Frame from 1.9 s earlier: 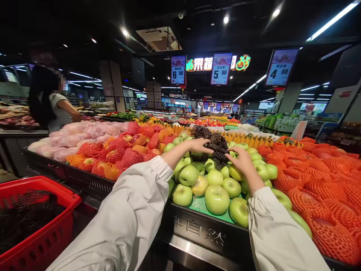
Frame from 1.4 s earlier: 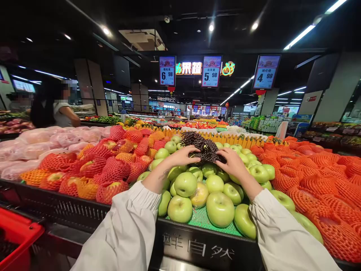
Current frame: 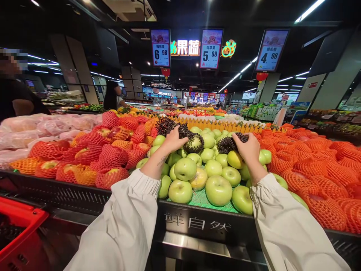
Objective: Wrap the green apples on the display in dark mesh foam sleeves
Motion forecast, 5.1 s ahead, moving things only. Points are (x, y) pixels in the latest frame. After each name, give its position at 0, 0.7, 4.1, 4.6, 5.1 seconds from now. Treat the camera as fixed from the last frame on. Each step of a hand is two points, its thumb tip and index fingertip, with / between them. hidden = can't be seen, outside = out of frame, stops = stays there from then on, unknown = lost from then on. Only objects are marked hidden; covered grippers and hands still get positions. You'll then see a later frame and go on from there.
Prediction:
dark mesh foam sleeve: (241, 139) (223, 131) (248, 150) (238, 157) (242, 156)
left hand: (188, 138)/(182, 129) (190, 132)/(192, 128) (202, 164)/(207, 158) stops
right hand: (234, 134)/(242, 137) (230, 133)/(232, 140) (249, 154)/(248, 149) (234, 164)/(238, 164) (240, 162)/(238, 160)

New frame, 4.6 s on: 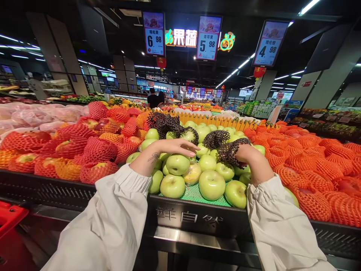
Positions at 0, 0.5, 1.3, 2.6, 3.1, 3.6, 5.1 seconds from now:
dark mesh foam sleeve: (232, 152) (236, 152) (241, 142) (210, 144) (211, 143) (209, 146) (208, 140)
yellow-green apple: hidden hidden (231, 154) (207, 142) (197, 136) (200, 140) (205, 140)
left hand: (195, 158)/(201, 153) (195, 158)/(201, 152) (195, 159)/(201, 153) (196, 141)/(202, 130) (197, 146)/(200, 132) (195, 149)/(204, 133) (199, 141)/(198, 130)
right hand: (229, 160)/(232, 159) (234, 157)/(232, 155) (245, 143)/(247, 141) (204, 149)/(208, 147) (201, 150)/(201, 144) (201, 149)/(199, 142) (203, 146)/(201, 137)

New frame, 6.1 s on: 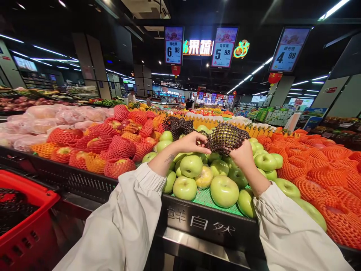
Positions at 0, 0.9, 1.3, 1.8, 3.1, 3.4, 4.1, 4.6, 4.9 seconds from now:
dark mesh foam sleeve: (227, 139) (216, 142) (215, 141) (215, 145) (229, 142) (241, 137) (236, 143) (237, 144) (243, 145)
dark mesh foam sleeve: hidden hidden hidden hidden (217, 140) (219, 135) (212, 120) (216, 134) (217, 137)
yellow-green apple: (226, 139) (213, 141) (213, 140) (211, 142) (228, 142) (240, 137) (236, 143) (237, 144) (239, 148)
left hand: (211, 154)/(201, 151) (211, 151)/(213, 135) (209, 151)/(212, 132) (208, 157)/(213, 134) (214, 151)/(212, 150) (214, 147)/(220, 141) (209, 133)/(212, 126) (212, 140)/(211, 138) (211, 142)/(210, 139)
right hand: (217, 146)/(225, 131) (218, 150)/(221, 141) (226, 141)/(235, 132) (207, 160)/(218, 134) (230, 141)/(230, 138) (249, 134)/(241, 133) (229, 151)/(242, 140) (229, 149)/(239, 137) (234, 134)/(235, 133)

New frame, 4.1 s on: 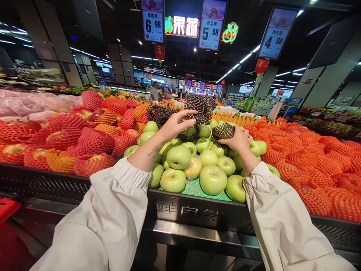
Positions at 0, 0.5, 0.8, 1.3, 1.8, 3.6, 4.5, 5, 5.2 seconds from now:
dark mesh foam sleeve: (224, 132) (225, 132) (233, 132) stops
dark mesh foam sleeve: (200, 108) (204, 122) (205, 126) (205, 130) (201, 137) (216, 130) (208, 139) (210, 138) (212, 136)
yellow-green apple: (224, 132) (225, 132) (233, 134) stops
green apple: (178, 157) (178, 157) (178, 157) (178, 157) (178, 157) (189, 141) (196, 139) (204, 139) (209, 137)
left hand: (196, 121)/(199, 114) (200, 129)/(199, 127) (199, 131)/(198, 128) (200, 136)/(202, 134) (198, 143)/(201, 139) (189, 158)/(197, 143) (208, 128)/(206, 132) (206, 139)/(203, 128) (206, 135)/(200, 134)
right hand: (218, 141)/(230, 129) (217, 138)/(227, 126) (222, 122)/(223, 121) (214, 130)/(217, 126) (205, 136)/(207, 139) (215, 126)/(212, 125) (192, 152)/(190, 131) (197, 146)/(194, 135) (199, 143)/(197, 136)

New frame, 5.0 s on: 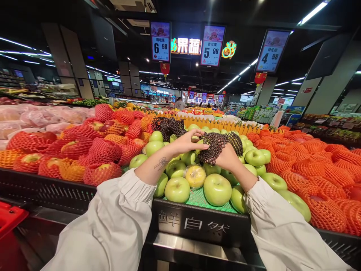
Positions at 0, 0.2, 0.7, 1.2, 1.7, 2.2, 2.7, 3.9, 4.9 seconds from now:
dark mesh foam sleeve: (213, 148) (215, 145) (207, 140) (210, 140) (208, 137) (212, 137) (237, 129) (208, 146) (189, 118)
dark mesh foam sleeve: (168, 125) (168, 125) (168, 125) (168, 125) (168, 125) (168, 125) (166, 124) (223, 121) (223, 121)
green apple: (208, 148) (212, 146) (208, 141) (208, 141) (207, 137) (212, 137) (237, 129) (208, 146) (189, 118)
left hand: (210, 148)/(207, 138) (210, 144)/(204, 143) (201, 130)/(194, 133) (207, 139)/(206, 141) (202, 130)/(202, 135) (204, 130)/(203, 135) (186, 127)/(184, 126) (210, 145)/(211, 136) (194, 123)/(182, 111)
right hand: (200, 155)/(198, 145) (202, 153)/(201, 145) (205, 153)/(212, 136) (206, 154)/(211, 137) (215, 146)/(224, 127) (210, 146)/(219, 127) (230, 132)/(251, 123) (205, 159)/(213, 127) (222, 133)/(250, 125)

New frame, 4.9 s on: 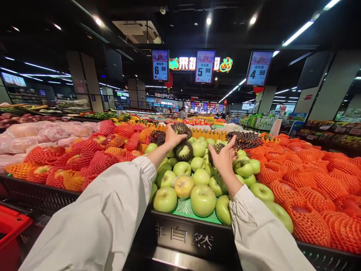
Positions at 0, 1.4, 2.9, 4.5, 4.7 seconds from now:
dark mesh foam sleeve: (217, 153) (224, 151) (224, 151) hidden hidden
dark mesh foam sleeve: (181, 131) (176, 140) (176, 140) (176, 140) hidden
dark mesh foam sleeve: (244, 140) (203, 150) (202, 159) (199, 159) (200, 157)
yellow-green apple: (217, 153) (224, 151) (224, 151) hidden hidden
green apple: (181, 131) (176, 140) (176, 140) (176, 140) hidden
green apple: (165, 200) (165, 200) (168, 197) (174, 172) (177, 142)
left hand: (186, 136)/(175, 125) (190, 154)/(187, 150) (177, 207)/(166, 185) (174, 169)/(171, 161) (169, 132)/(181, 138)
right hand: (209, 145)/(235, 137) (203, 151)/(212, 154) (203, 153)/(203, 152) (206, 154)/(207, 153) (207, 153)/(208, 151)

